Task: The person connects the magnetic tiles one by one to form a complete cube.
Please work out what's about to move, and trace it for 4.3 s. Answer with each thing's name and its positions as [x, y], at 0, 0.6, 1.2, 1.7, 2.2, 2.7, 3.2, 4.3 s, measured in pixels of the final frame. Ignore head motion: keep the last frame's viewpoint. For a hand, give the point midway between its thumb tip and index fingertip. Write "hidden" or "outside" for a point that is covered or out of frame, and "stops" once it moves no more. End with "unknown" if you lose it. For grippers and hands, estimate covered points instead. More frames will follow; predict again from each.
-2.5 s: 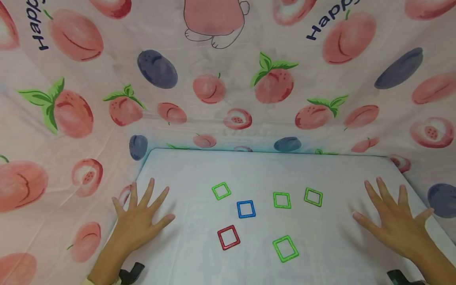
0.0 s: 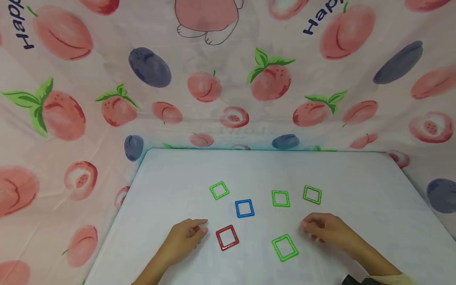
red square magnetic tile: [227, 237] [227, 237] [228, 237] [229, 238] [241, 238] [244, 237] stops
green square magnetic tile: [285, 248] [285, 248] [285, 247] [289, 247] [290, 244] [289, 238] [285, 233] [269, 227]
left hand: [210, 225] [222, 232] [225, 233] [228, 233] [239, 233] stops
right hand: [302, 226] [292, 238] [292, 242] [295, 242] [294, 238] [293, 234] [287, 228] [268, 221]

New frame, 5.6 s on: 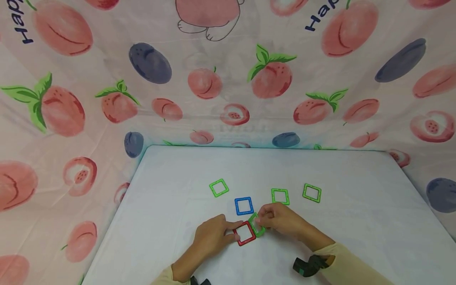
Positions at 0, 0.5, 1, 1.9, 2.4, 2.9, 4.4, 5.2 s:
green square magnetic tile: [256, 225] [255, 225] [254, 225] [253, 224] [253, 224] [252, 223] [247, 221] [246, 221]
left hand: [242, 229] [242, 229] [242, 229] [242, 229] [242, 229] [240, 226] [242, 217] [242, 222]

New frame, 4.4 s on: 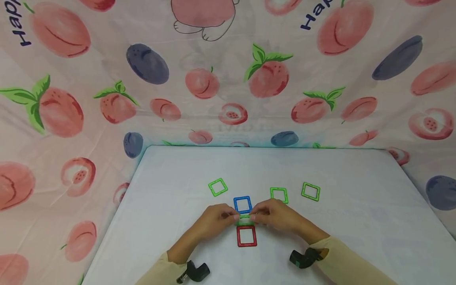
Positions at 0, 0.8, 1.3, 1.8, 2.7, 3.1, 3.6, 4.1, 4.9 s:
blue square magnetic tile: [242, 204] [242, 204] [242, 204] [243, 205] [244, 205] [245, 204] [246, 201] [249, 201] [253, 204]
left hand: [240, 216] [241, 221] [241, 225] [241, 226] stops
right hand: [250, 217] [249, 213] [249, 204] [246, 199] [249, 202] [252, 202] [253, 202] [254, 200] [259, 205]

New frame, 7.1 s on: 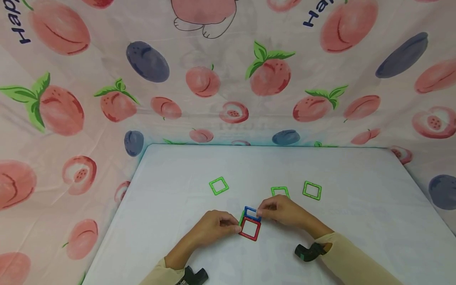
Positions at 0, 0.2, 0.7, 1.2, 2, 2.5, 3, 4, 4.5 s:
green square magnetic tile: [242, 219] [242, 218] [242, 219] [242, 219] [241, 221] [238, 227] [240, 229] stops
left hand: [241, 228] [241, 228] [241, 228] [242, 229] [241, 225] [243, 215] stops
right hand: [258, 214] [257, 215] [257, 217] [258, 214] [257, 216] [253, 215] [251, 213] [257, 201] [280, 190]

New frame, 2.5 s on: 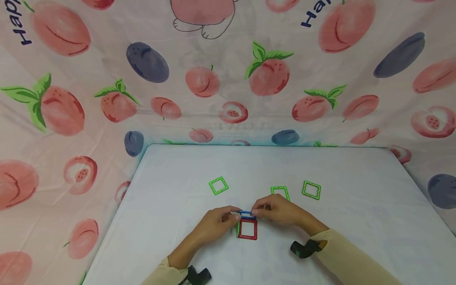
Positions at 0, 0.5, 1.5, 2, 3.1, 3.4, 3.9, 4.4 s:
red square magnetic tile: [248, 229] [248, 228] [249, 225] [249, 225] [248, 218] stops
blue square magnetic tile: [247, 215] [245, 215] [245, 213] [244, 212] [241, 206] stops
green square magnetic tile: [280, 193] [280, 193] [280, 193] [279, 194] [273, 195] [272, 200] stops
right hand: [253, 214] [251, 212] [257, 201] [280, 190] [282, 198] [282, 200] [279, 199] [273, 198]

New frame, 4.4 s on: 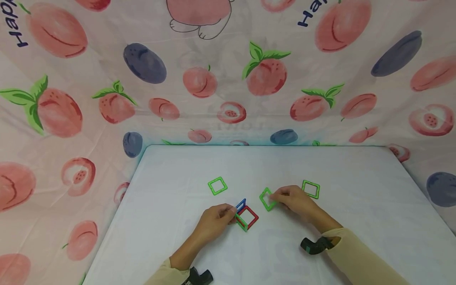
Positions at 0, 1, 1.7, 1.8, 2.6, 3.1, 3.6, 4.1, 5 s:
green square magnetic tile: [269, 199] [259, 202] [253, 205] [253, 205] [251, 206] [250, 204] [249, 203] stops
right hand: [272, 198] [261, 203] [255, 207] [255, 207] [255, 208] [254, 206] [255, 204] stops

